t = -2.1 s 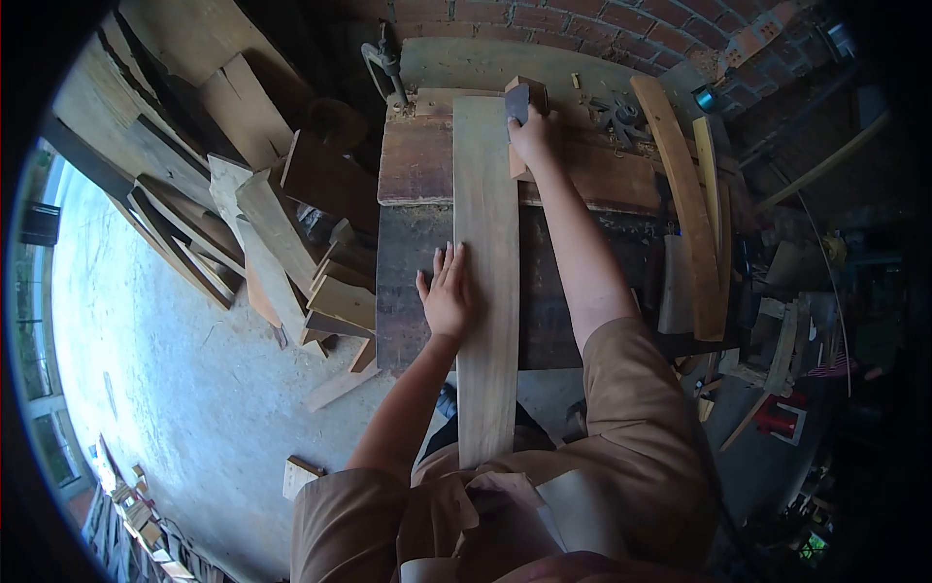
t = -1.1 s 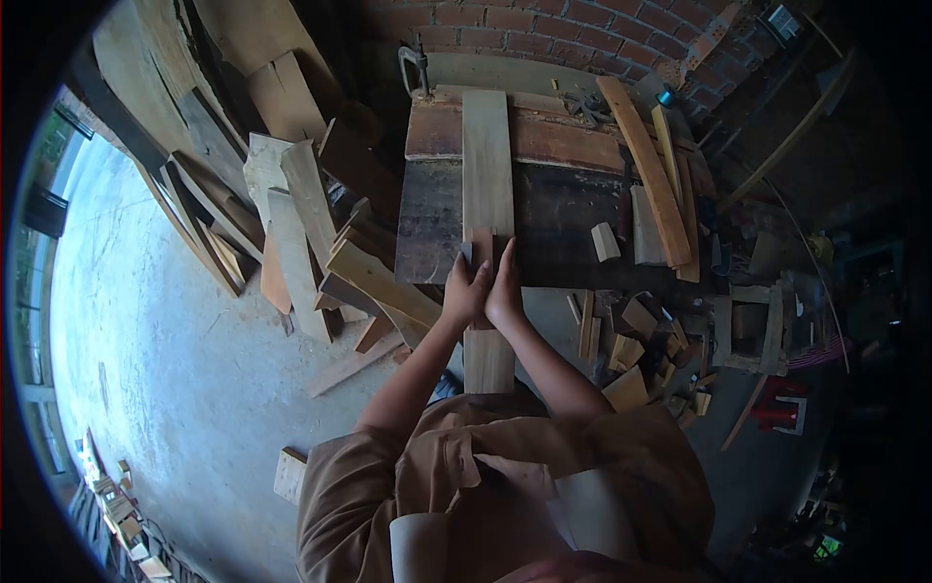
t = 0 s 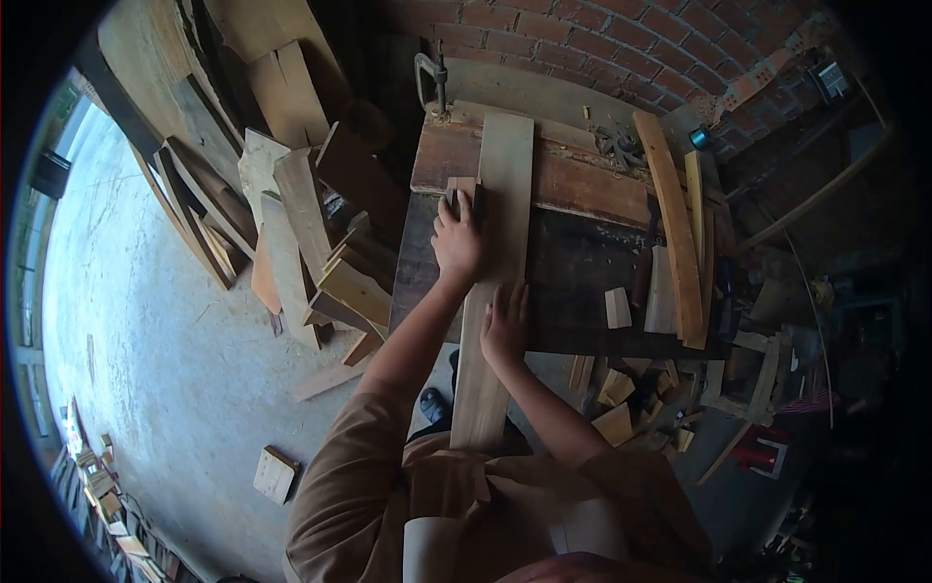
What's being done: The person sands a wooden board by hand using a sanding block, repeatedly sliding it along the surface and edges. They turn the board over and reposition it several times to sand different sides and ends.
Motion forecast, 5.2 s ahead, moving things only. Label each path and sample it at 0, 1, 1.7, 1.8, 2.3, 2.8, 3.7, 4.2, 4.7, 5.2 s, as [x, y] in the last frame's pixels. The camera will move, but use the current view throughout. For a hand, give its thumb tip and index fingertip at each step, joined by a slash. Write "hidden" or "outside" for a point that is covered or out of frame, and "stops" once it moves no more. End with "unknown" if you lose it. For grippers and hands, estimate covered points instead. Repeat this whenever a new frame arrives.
long pale wooden board: [497, 265] [497, 267] [500, 249] [499, 252] [494, 281] [498, 286] [510, 280] [544, 286] [542, 296] [532, 292]
wooden sanding block: [462, 222] [450, 331] [476, 115] [470, 125] [435, 315] [426, 291] stops
left hand: [485, 223]/[459, 194] [472, 336]/[447, 300] [488, 114]/[466, 91] [484, 126]/[465, 100] [449, 328]/[436, 291] [451, 296]/[429, 256] [499, 386]/[477, 372] [526, 391]/[520, 363] [534, 387]/[516, 345] [492, 354]/[488, 371]
right hand: [488, 309]/[501, 287] [494, 309]/[505, 283] [493, 310]/[507, 285] [493, 310]/[507, 284] [494, 307]/[507, 285] [520, 357]/[535, 335] [510, 372]/[509, 386] [551, 340]/[561, 316] [545, 329]/[570, 297] [545, 319]/[574, 292]

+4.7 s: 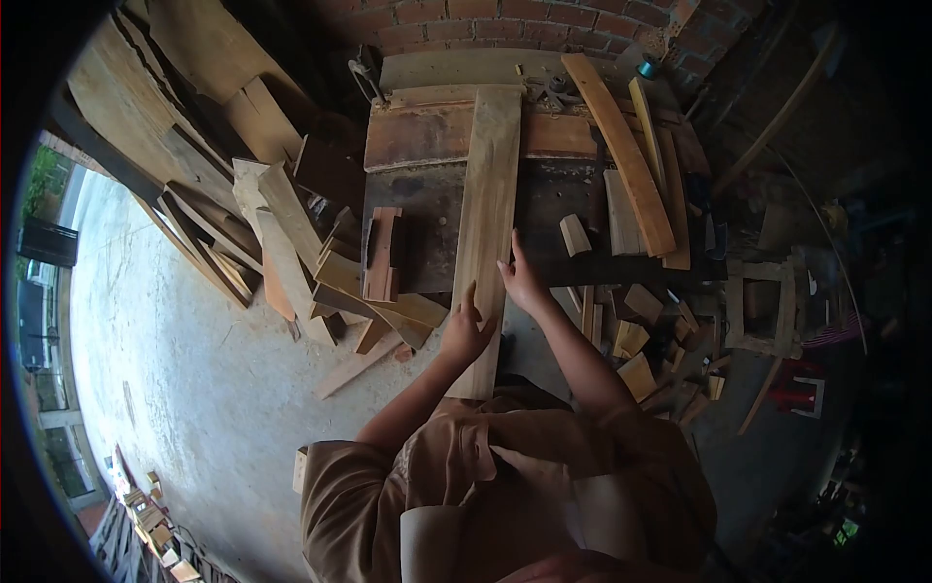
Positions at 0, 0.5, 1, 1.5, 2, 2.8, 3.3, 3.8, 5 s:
long pale wooden board: [486, 233] [486, 236] [475, 238] [458, 235] [456, 232] [466, 231] [463, 233] [464, 231] [466, 224]
wooden sanding block: [383, 254] [383, 254] [383, 254] [383, 254] [383, 254] [383, 254] [383, 254] [383, 254] [464, 297]
left hand: [494, 321]/[469, 282] [456, 298]/[461, 318] [462, 313]/[455, 333] [453, 303]/[448, 320] [451, 305]/[444, 321] [454, 306]/[445, 325] [452, 304]/[444, 322] [456, 311]/[440, 317] [478, 337]/[435, 297]
right hand: [495, 263]/[516, 230] [501, 257]/[526, 228] [485, 250]/[512, 223] [467, 245]/[485, 222] [452, 243]/[463, 206] [450, 242]/[459, 208] [445, 241]/[455, 208] [445, 238]/[455, 205] [443, 272]/[473, 243]

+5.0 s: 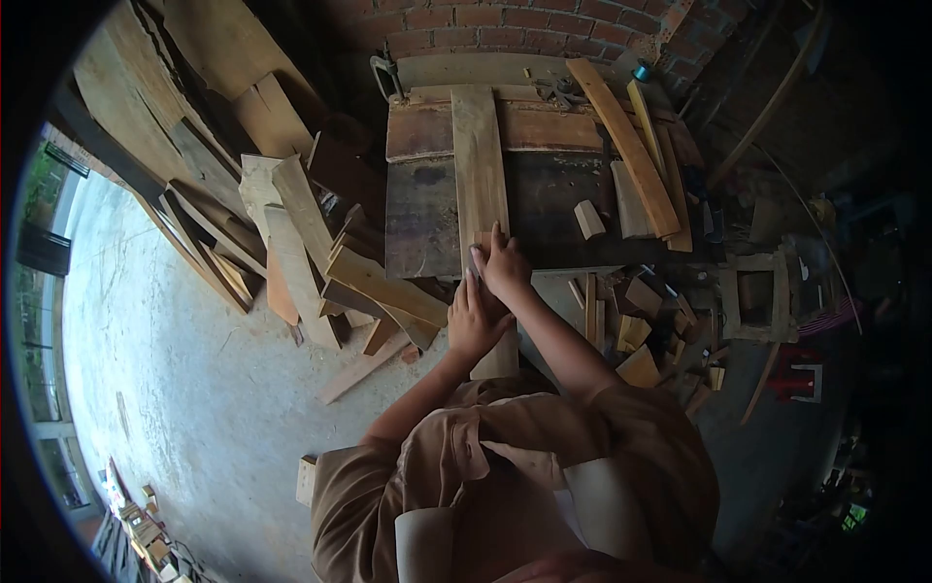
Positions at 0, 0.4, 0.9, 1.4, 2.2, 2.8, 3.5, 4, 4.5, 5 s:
wooden sanding block: [491, 277] [489, 243] [478, 101] [484, 234] [463, 112] [483, 229] [475, 173] [490, 192] [486, 99] [487, 232]
left hand: [510, 312]/[467, 274] [516, 277]/[474, 240] [503, 125]/[471, 102] [513, 268]/[470, 236] [486, 129]/[452, 110] [511, 264]/[469, 230] [502, 202]/[464, 172] [518, 223]/[478, 190] [505, 120]/[473, 96] [514, 273]/[473, 234]
right hand: [472, 251]/[499, 225] [468, 219]/[490, 191] [467, 89]/[486, 75] [467, 212]/[487, 186] [449, 96]/[467, 82] [466, 210]/[474, 183] [460, 156]/[471, 135] [475, 172]/[487, 151] [474, 85]/[485, 74] [471, 213]/[483, 184]

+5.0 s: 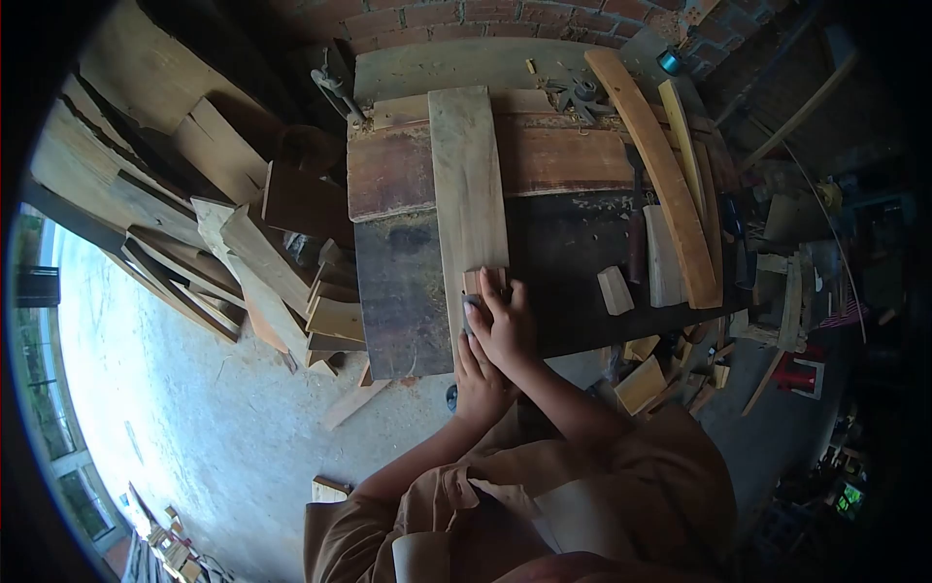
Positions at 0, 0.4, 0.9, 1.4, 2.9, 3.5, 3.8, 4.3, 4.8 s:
wooden sanding block: [489, 321] [454, 115] [469, 354] [429, 115] [495, 334] [481, 138] [492, 371] [455, 143] [470, 297]
left hand: [523, 374]/[472, 337] [491, 150]/[441, 120] [506, 400]/[455, 367] [458, 148]/[409, 120] [524, 382]/[475, 348] [508, 168]/[464, 135] [520, 402]/[473, 371] [488, 179]/[436, 147] [506, 342]/[452, 305]
right hand: [468, 310]/[482, 270] [434, 98]/[450, 73] [450, 339]/[462, 302] [406, 100]/[420, 75] [477, 319]/[489, 282] [462, 112]/[476, 88] [473, 355]/[485, 318] [432, 125]/[441, 100] [449, 280]/[457, 243]

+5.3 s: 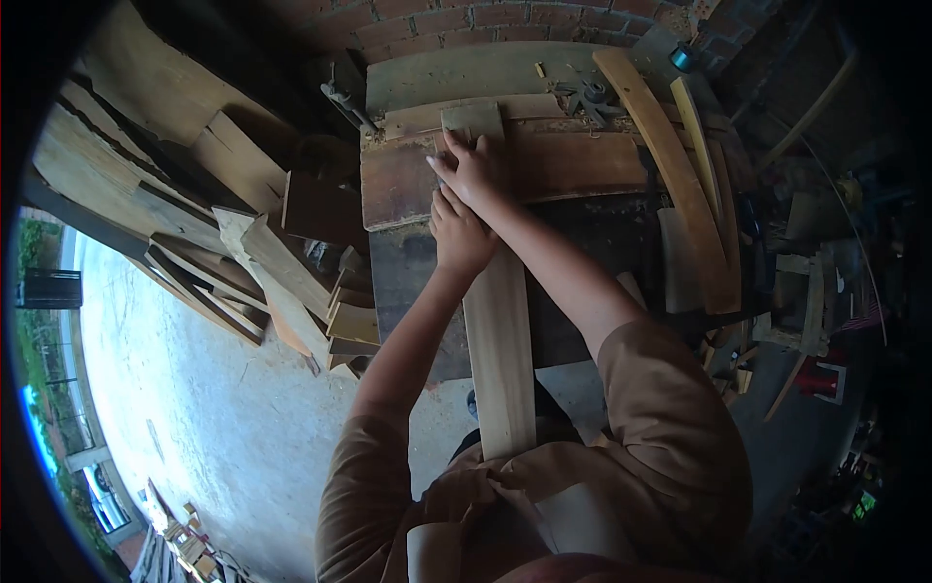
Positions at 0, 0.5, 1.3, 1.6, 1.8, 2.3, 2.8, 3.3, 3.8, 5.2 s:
wooden sanding block: [462, 181] [470, 219] [470, 133] [485, 242] [506, 361] [483, 123] [509, 353] [506, 219] [495, 160] [483, 355]
left hand: [497, 217]/[441, 186] [502, 256]/[450, 226] [500, 163]/[452, 136] [521, 289]/[464, 251] [538, 400]/[490, 370] [510, 159]/[466, 128] [541, 398]/[490, 365] [535, 264]/[486, 225] [525, 212]/[476, 165] [522, 392]/[466, 368]
right hand: [433, 164]/[449, 135] [447, 202]/[458, 169] [449, 119]/[463, 91] [461, 231]/[474, 191] [487, 353]/[503, 311] [464, 112]/[480, 83] [489, 346]/[506, 304] [481, 205]/[501, 167] [474, 147]/[495, 117] [463, 347]/[473, 307]

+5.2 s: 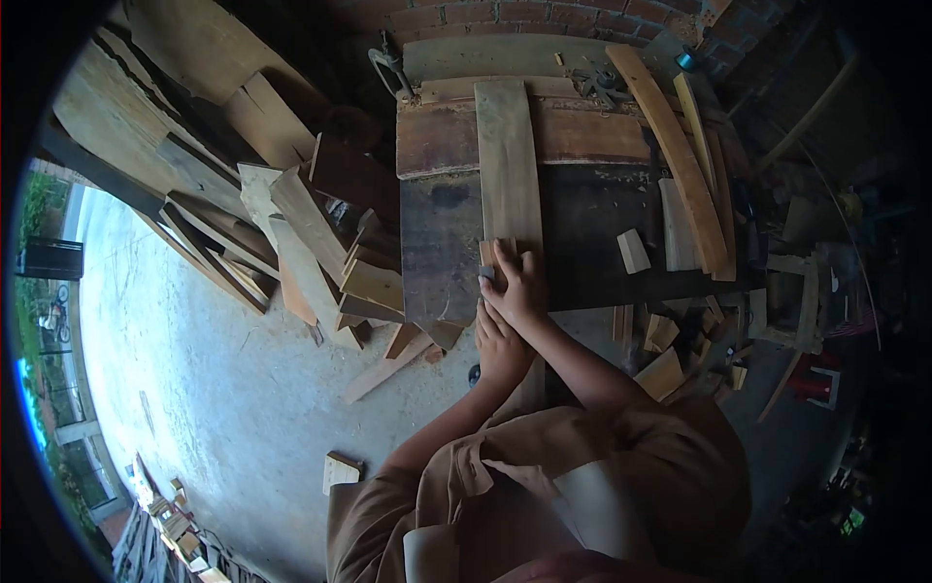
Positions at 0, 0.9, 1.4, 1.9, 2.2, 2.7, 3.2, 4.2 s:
wooden sanding block: [502, 289] [496, 136] [532, 294] [512, 87] [522, 150] [537, 269] [523, 82] [533, 129]
left hand: [536, 330]/[487, 300] [524, 177]/[476, 138] [558, 344]/[516, 302] [537, 117]/[498, 85] [547, 194]/[502, 154] [558, 319]/[517, 279] [543, 114]/[504, 78] [556, 172]/[518, 128]
right hand: [484, 282]/[497, 242] [477, 123]/[495, 99] [519, 285]/[538, 247] [495, 75]/[508, 56] [503, 139]/[518, 112] [518, 260]/[536, 223] [504, 68]/[521, 51] [515, 117]/[532, 94]

